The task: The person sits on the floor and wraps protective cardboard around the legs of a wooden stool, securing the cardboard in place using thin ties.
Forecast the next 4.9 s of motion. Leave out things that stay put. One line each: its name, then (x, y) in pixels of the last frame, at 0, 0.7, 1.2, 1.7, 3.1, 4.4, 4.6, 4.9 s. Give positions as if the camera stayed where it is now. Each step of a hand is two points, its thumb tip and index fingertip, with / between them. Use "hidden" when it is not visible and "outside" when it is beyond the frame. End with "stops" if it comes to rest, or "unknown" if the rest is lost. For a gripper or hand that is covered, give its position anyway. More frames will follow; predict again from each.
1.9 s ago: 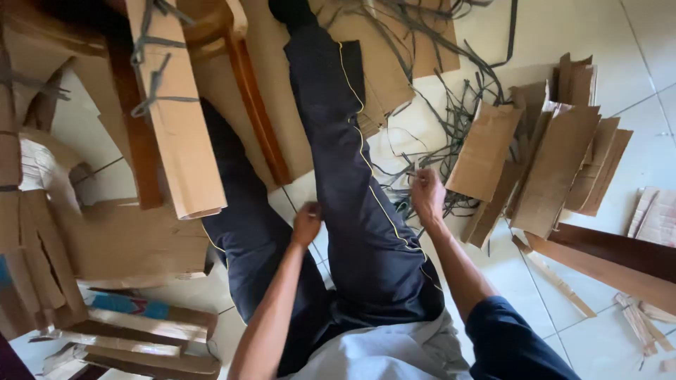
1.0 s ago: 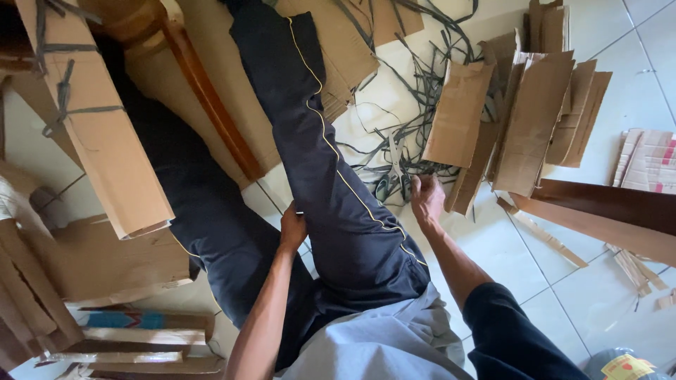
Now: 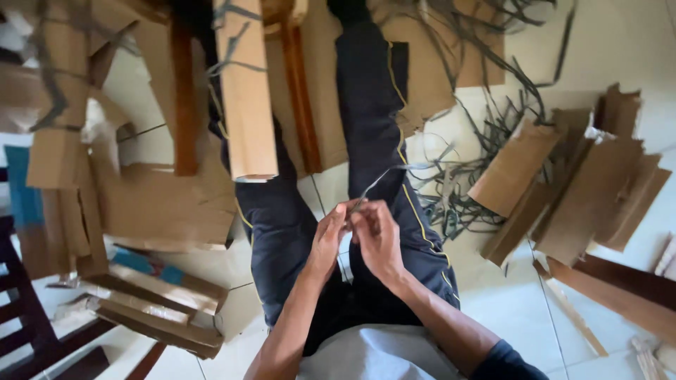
thin grey tie: (372, 187) (339, 180) (334, 60) (199, 125) (259, 108) (251, 105) (244, 98) (244, 100)
left hand: (343, 205)/(362, 200) (342, 219)/(347, 237) (212, 202)/(220, 170) (271, 155)/(226, 121) (255, 142)/(262, 134) (264, 117)/(259, 113) (257, 103)/(251, 103) (229, 84)/(234, 92)
right hand: (356, 215)/(357, 213) (352, 211)/(333, 207) (319, 104)/(317, 109) (236, 112)/(219, 113) (284, 119)/(274, 135) (236, 89)/(270, 100) (234, 82)/(248, 89) (257, 117)/(256, 103)

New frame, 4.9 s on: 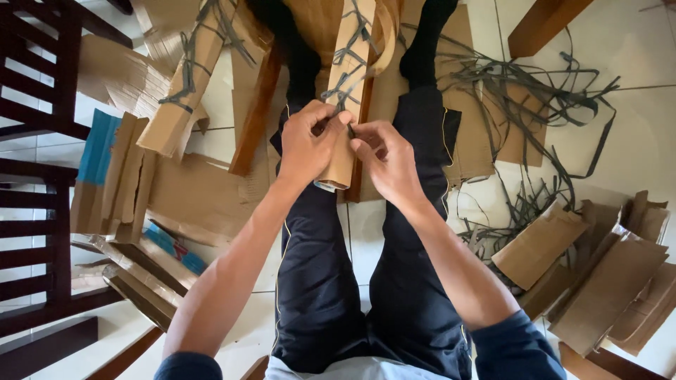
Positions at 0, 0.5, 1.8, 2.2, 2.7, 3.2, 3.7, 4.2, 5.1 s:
thin grey tie: (349, 128) (365, 129) (346, 136) (354, 127) (338, 144) (343, 144) (342, 142) (344, 149) (339, 148)
left hand: (347, 113)/(345, 119) (333, 116)/(344, 123) (333, 107)/(348, 119) (344, 134)/(345, 127) (335, 127)/(331, 137) (337, 127)/(330, 153) (333, 132)/(332, 135) (315, 117)/(322, 128) (311, 121)/(318, 134)
right hand: (351, 143)/(354, 132) (361, 139)/(365, 143) (344, 143)/(344, 146) (352, 134)/(349, 142) (344, 139)/(343, 135) (346, 138)/(343, 141) (343, 143)/(347, 146) (380, 138)/(364, 156) (353, 150)/(352, 150)

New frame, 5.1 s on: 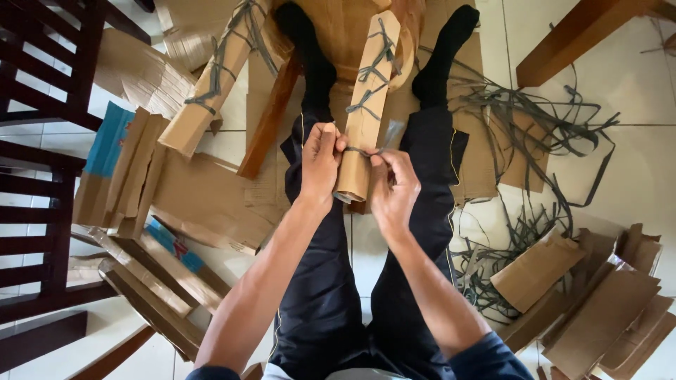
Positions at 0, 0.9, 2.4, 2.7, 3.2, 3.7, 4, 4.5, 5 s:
thin grey tie: (356, 151) (351, 128) (356, 148) (353, 149) (359, 145) (360, 146) (359, 144) (353, 142) (353, 142)
left hand: (331, 124)/(336, 137) (354, 136)/(354, 147) (349, 147)/(347, 124) (348, 146)/(341, 122) (348, 135)/(359, 131) (355, 140)/(351, 137) (350, 137)/(343, 132) (368, 152)/(362, 140) (370, 152)/(365, 145)
right hand: (370, 154)/(368, 154) (355, 133)/(354, 132) (356, 146)/(364, 142) (359, 148)/(359, 139) (363, 142)/(358, 139) (363, 140)/(360, 142) (374, 153)/(371, 159) (375, 208)/(375, 209) (355, 234)/(353, 235)

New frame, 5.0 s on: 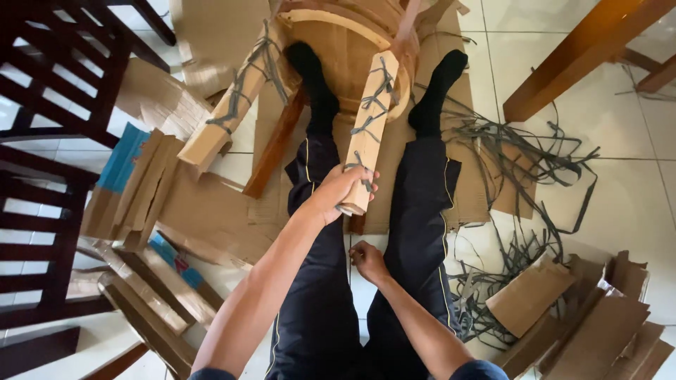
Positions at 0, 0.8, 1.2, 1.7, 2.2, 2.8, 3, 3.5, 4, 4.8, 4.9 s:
wooden stool with cardboard-wrapped legs: (340, 72) (340, 72) (340, 72) (340, 72) (340, 72) (340, 72) (340, 72) (340, 53) stops
left hand: (371, 172)/(366, 166) (358, 260)/(371, 255) (367, 287)/(370, 279) (378, 321)/(382, 317) (363, 307)/(366, 299) (220, 103)/(196, 88) (239, 123)/(212, 101) (241, 122)/(215, 111) stops
right hand: (353, 251)/(351, 252) (356, 274)/(351, 266) (345, 279)/(344, 270) (348, 277)/(348, 278) (353, 279)/(349, 274) (400, 140)/(404, 131) (378, 155)/(385, 149) (367, 138)/(370, 152) (372, 139)/(375, 150) (381, 146)/(383, 155) (380, 147)/(384, 155)

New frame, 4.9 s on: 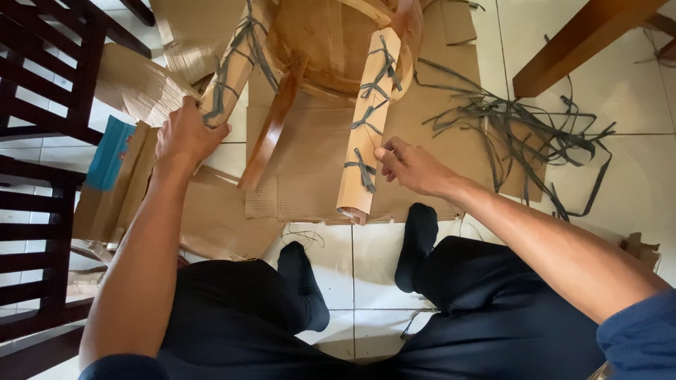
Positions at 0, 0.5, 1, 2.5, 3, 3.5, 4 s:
left hand: (227, 124)/(198, 113) (227, 123)/(197, 114) (228, 125)/(202, 111) (208, 140)/(180, 129) (212, 158)/(181, 149) (212, 152)/(176, 140) (220, 149)/(184, 141)
right hand: (381, 150)/(385, 157) (381, 151)/(385, 158) (395, 142)/(392, 159) (405, 114)/(409, 110) (432, 35)/(431, 55) outside outside

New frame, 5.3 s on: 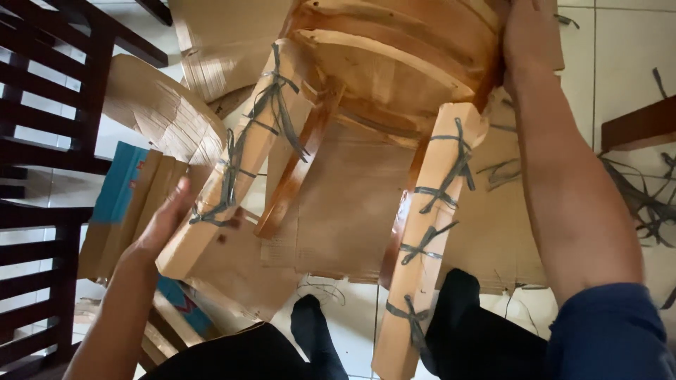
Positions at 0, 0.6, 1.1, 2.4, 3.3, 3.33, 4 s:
wooden stool with cardboard-wrapped legs: (386, 90) (381, 96) (404, 136) (450, 174) (439, 134) (437, 130) (348, 116)
left hand: (171, 181)/(206, 180) (192, 210)/(218, 225) (234, 257)/(253, 247) (289, 191)/(276, 190) (295, 258)/(289, 267) (294, 259)/(288, 267) (266, 260)/(266, 261)
right hand: outside (521, 11)/(508, 22) (539, 90)/(523, 90) (385, 206)/(404, 184) (382, 237)/(395, 201) (373, 239)/(389, 202) (332, 176)/(358, 157)

